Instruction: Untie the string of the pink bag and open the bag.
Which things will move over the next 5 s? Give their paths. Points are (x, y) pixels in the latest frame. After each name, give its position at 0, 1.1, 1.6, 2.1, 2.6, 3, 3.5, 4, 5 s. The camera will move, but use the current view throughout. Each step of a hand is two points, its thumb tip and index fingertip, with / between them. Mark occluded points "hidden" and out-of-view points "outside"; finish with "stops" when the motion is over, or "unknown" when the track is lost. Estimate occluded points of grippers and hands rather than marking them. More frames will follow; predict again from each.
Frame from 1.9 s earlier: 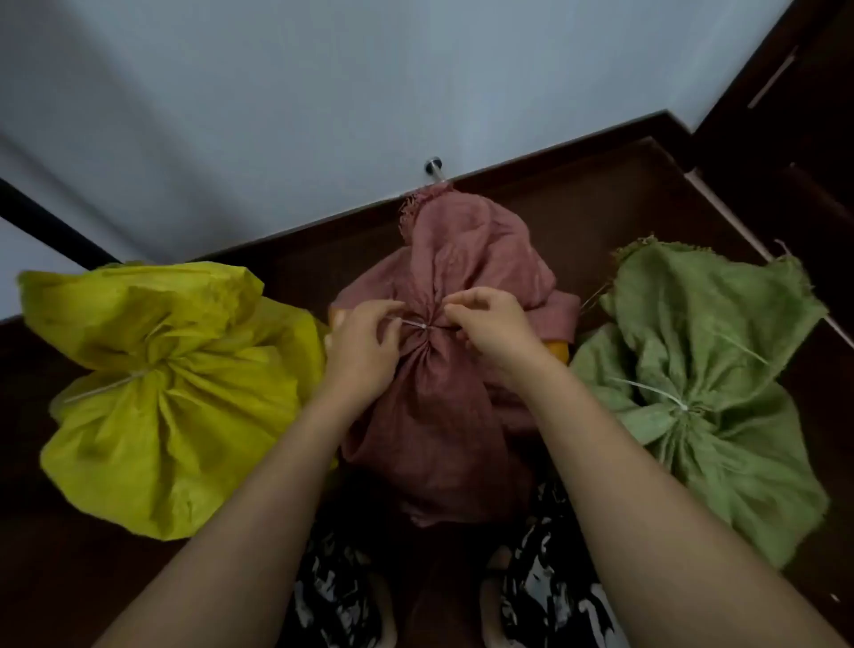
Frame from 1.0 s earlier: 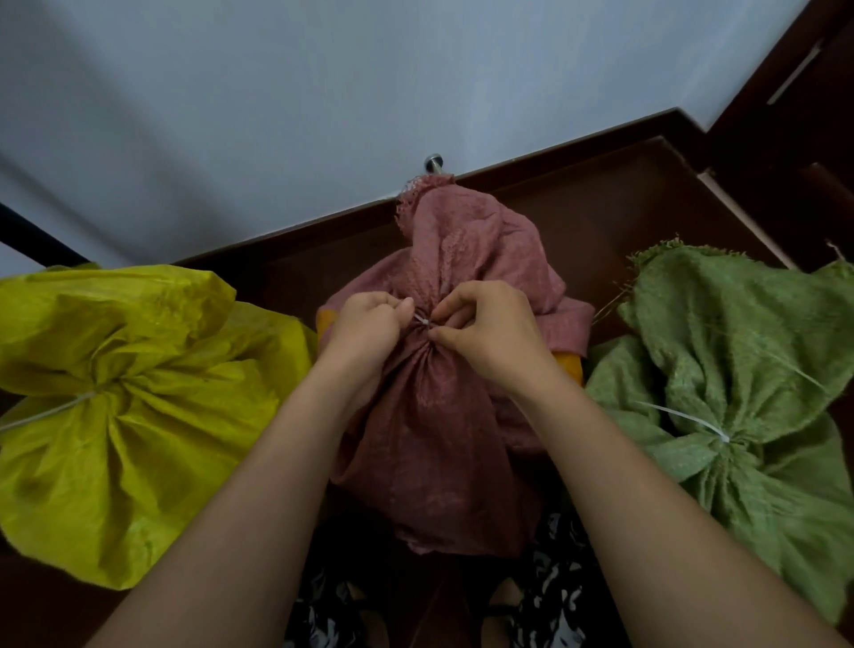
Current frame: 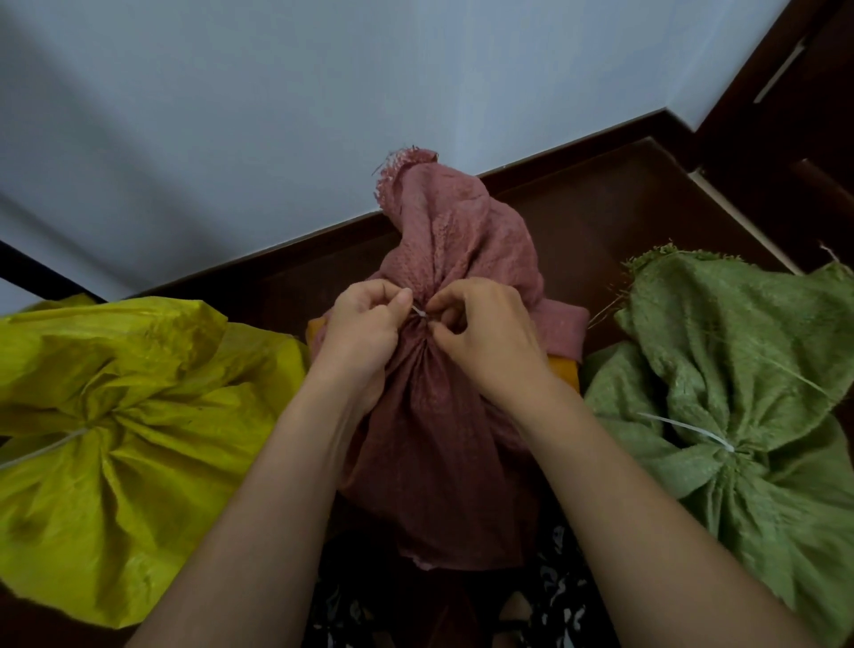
white zip tie: (419, 313) (425, 306) (427, 302) (426, 294) (431, 286) (429, 281) (432, 277) (431, 271) (435, 266)
left hand: (409, 293)/(421, 308) (425, 311)/(429, 300) (420, 301)/(426, 294) (419, 294)/(425, 286) (420, 287)/(430, 281) (423, 278)/(432, 270) (428, 278)/(436, 268) (421, 269)/(430, 266) (421, 265)/(426, 261)
right hand: (429, 318)/(420, 304) (433, 309)/(433, 305) (436, 305)/(435, 300) (433, 293)/(434, 291) (451, 287)/(445, 288) (439, 279)/(437, 272) (450, 274)/(441, 274) (437, 273)/(436, 267) (439, 266)/(436, 256)

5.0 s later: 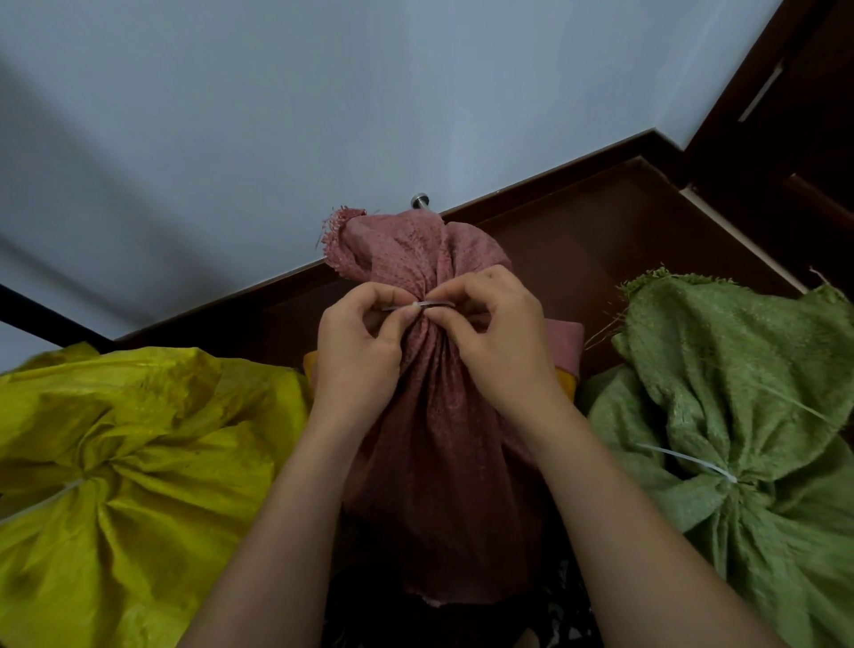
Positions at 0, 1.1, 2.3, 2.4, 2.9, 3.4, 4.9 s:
pink woven bag: (432, 401) (435, 406) (431, 426) (431, 426) (431, 426) (431, 426) (444, 422)
white zip tie: (426, 305) (501, 307) (356, 154) hidden hidden hidden hidden
left hand: (412, 303)/(417, 301) (398, 302)/(402, 301) (51, 94)/outside unknown
right hand: (430, 304)/(427, 296) (458, 282)/(475, 254) (555, 89)/(533, 85) unknown

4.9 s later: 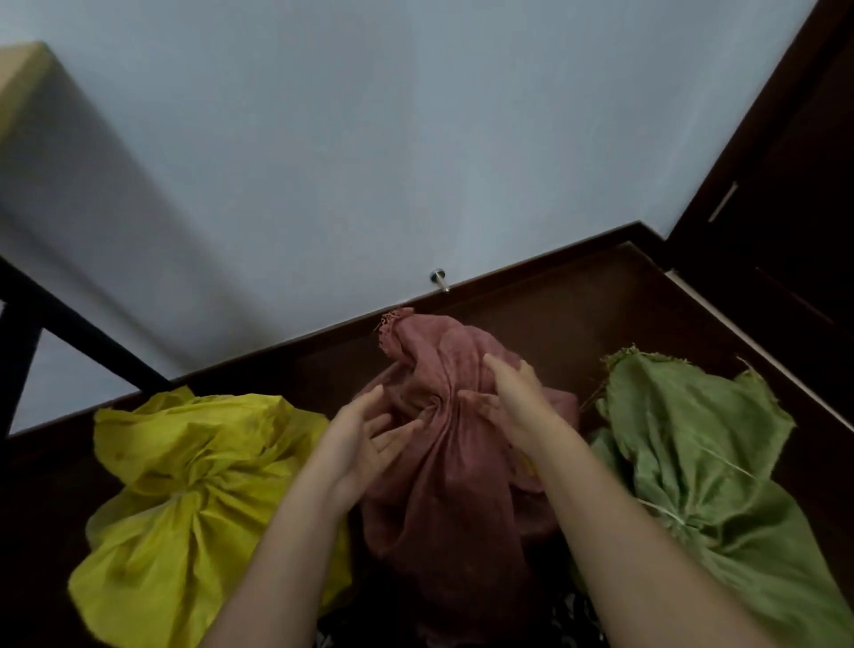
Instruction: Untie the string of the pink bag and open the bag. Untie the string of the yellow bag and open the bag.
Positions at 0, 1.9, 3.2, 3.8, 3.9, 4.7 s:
pink woven bag: (454, 468) (465, 518) (470, 504) (485, 502) (475, 505) (454, 513)
left hand: (390, 390)/(394, 396) (404, 411)/(442, 402) (323, 328)/(297, 410) (355, 450)/(369, 393) (322, 434)/(342, 371) (328, 350)/(344, 358)
right hand: (481, 356)/(508, 354) (559, 397)/(530, 380) (804, 315)/(691, 284) (741, 352)/(663, 329) (713, 373)/(634, 363) (567, 424)/(547, 423)

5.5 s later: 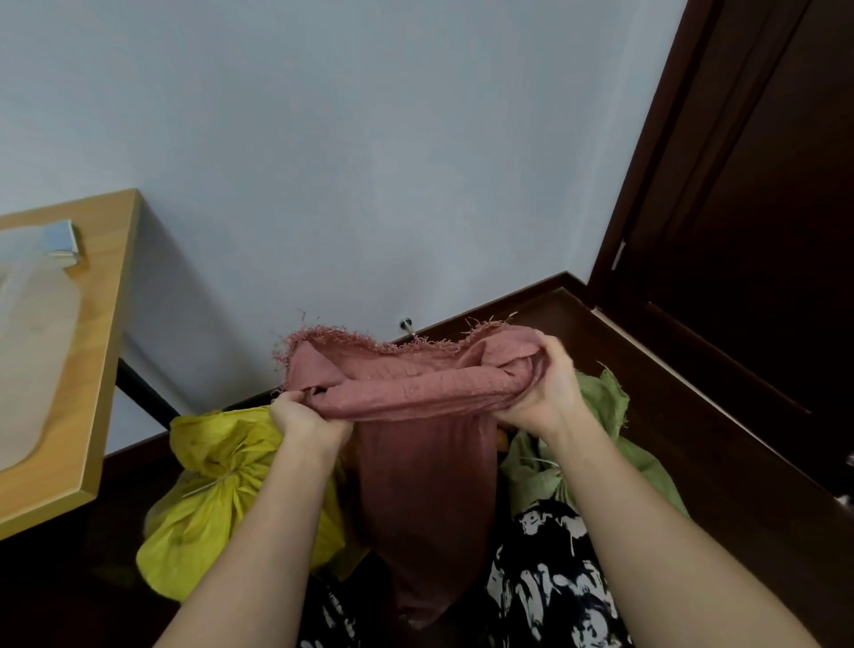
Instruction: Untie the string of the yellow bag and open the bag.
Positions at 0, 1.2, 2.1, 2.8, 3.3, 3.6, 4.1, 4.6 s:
pink woven bag: (424, 454) (419, 441) (425, 432) (429, 442) (432, 444) (443, 446) (445, 435) (446, 446)
left hand: (313, 384)/(322, 364) (296, 391)/(312, 380) (299, 358)/(295, 372) (262, 399)/(259, 381) (408, 404)/(403, 373) (369, 354)/(374, 366) (415, 358)/(407, 364) (387, 343)/(397, 351)
right hand: (523, 332)/(488, 345) (532, 344)/(535, 362) (549, 333)/(550, 346) (590, 372)/(584, 350) (561, 351)/(553, 334) (529, 347)/(528, 345) (538, 340)/(536, 351) (529, 366)/(540, 363)

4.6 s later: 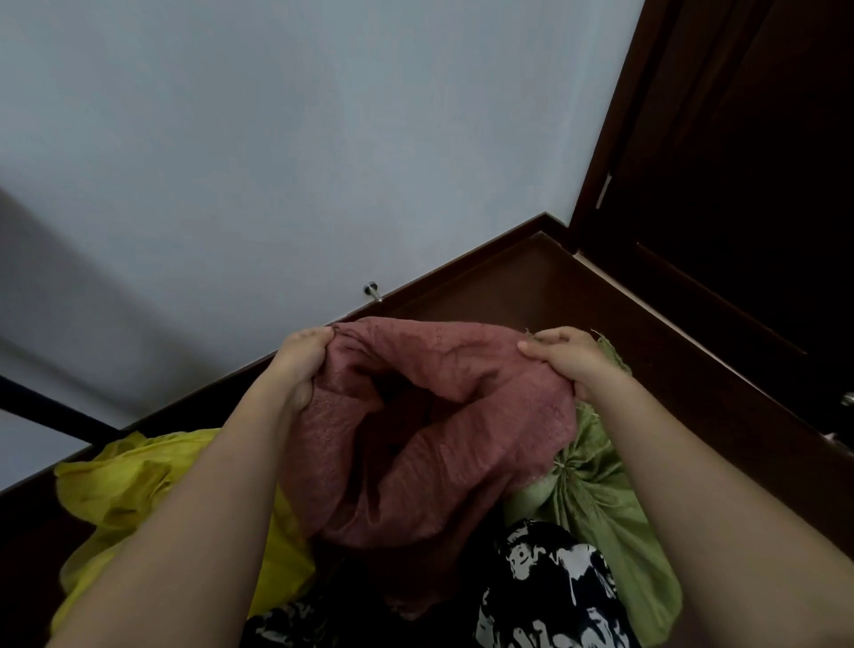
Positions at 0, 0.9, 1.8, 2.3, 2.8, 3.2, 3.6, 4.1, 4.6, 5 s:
pink woven bag: (420, 454) (418, 451) (423, 441) (421, 443) (421, 443) (408, 444) (397, 458) (396, 462) (386, 466) (385, 470)
left hand: (335, 333)/(351, 341) (354, 341)/(355, 343) (346, 345)/(343, 337) (327, 356)/(332, 346) (325, 340)/(325, 357) (303, 344)/(325, 335) (341, 358)/(321, 382) (299, 421)/(312, 405) (322, 386)/(348, 394) (271, 418)/(301, 420)
right hand: (515, 348)/(527, 340) (504, 343)/(494, 343) (465, 292)/(452, 314) (482, 297)/(477, 294) (435, 303)/(443, 299) (385, 399)/(380, 382) (360, 405)/(346, 392) (426, 391)/(446, 424) (353, 435)/(364, 446) (424, 420)/(408, 403)

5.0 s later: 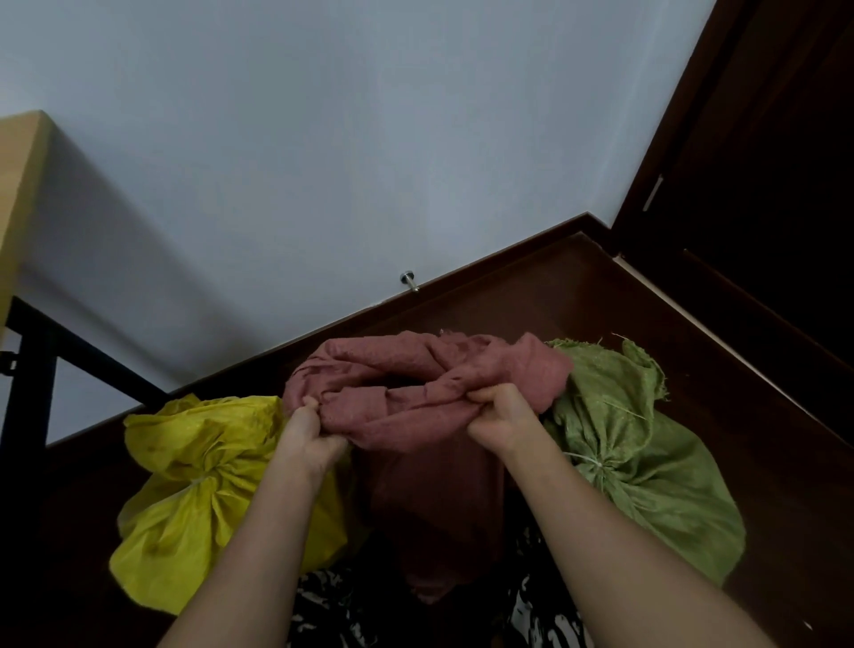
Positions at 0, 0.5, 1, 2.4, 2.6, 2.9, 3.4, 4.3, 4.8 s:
pink woven bag: (427, 452) (435, 449) (433, 449) (441, 442) (435, 444) (426, 448) (430, 441) (437, 441) (446, 432)
left hand: (321, 391)/(347, 396) (416, 403)/(426, 406) (346, 410)/(371, 398) (397, 439)/(408, 421) (392, 453)/(385, 440) (387, 461)/(378, 445) (369, 466)/(364, 458) (354, 446)/(371, 451) (461, 376)/(455, 332)
right hand: (469, 407)/(452, 389) (483, 368)/(451, 368) (527, 376)/(538, 404) (536, 407)/(529, 396) (531, 361)/(555, 374) (477, 415)/(492, 416) (522, 425)/(517, 420) (557, 362)/(543, 381) (539, 345)/(529, 368)

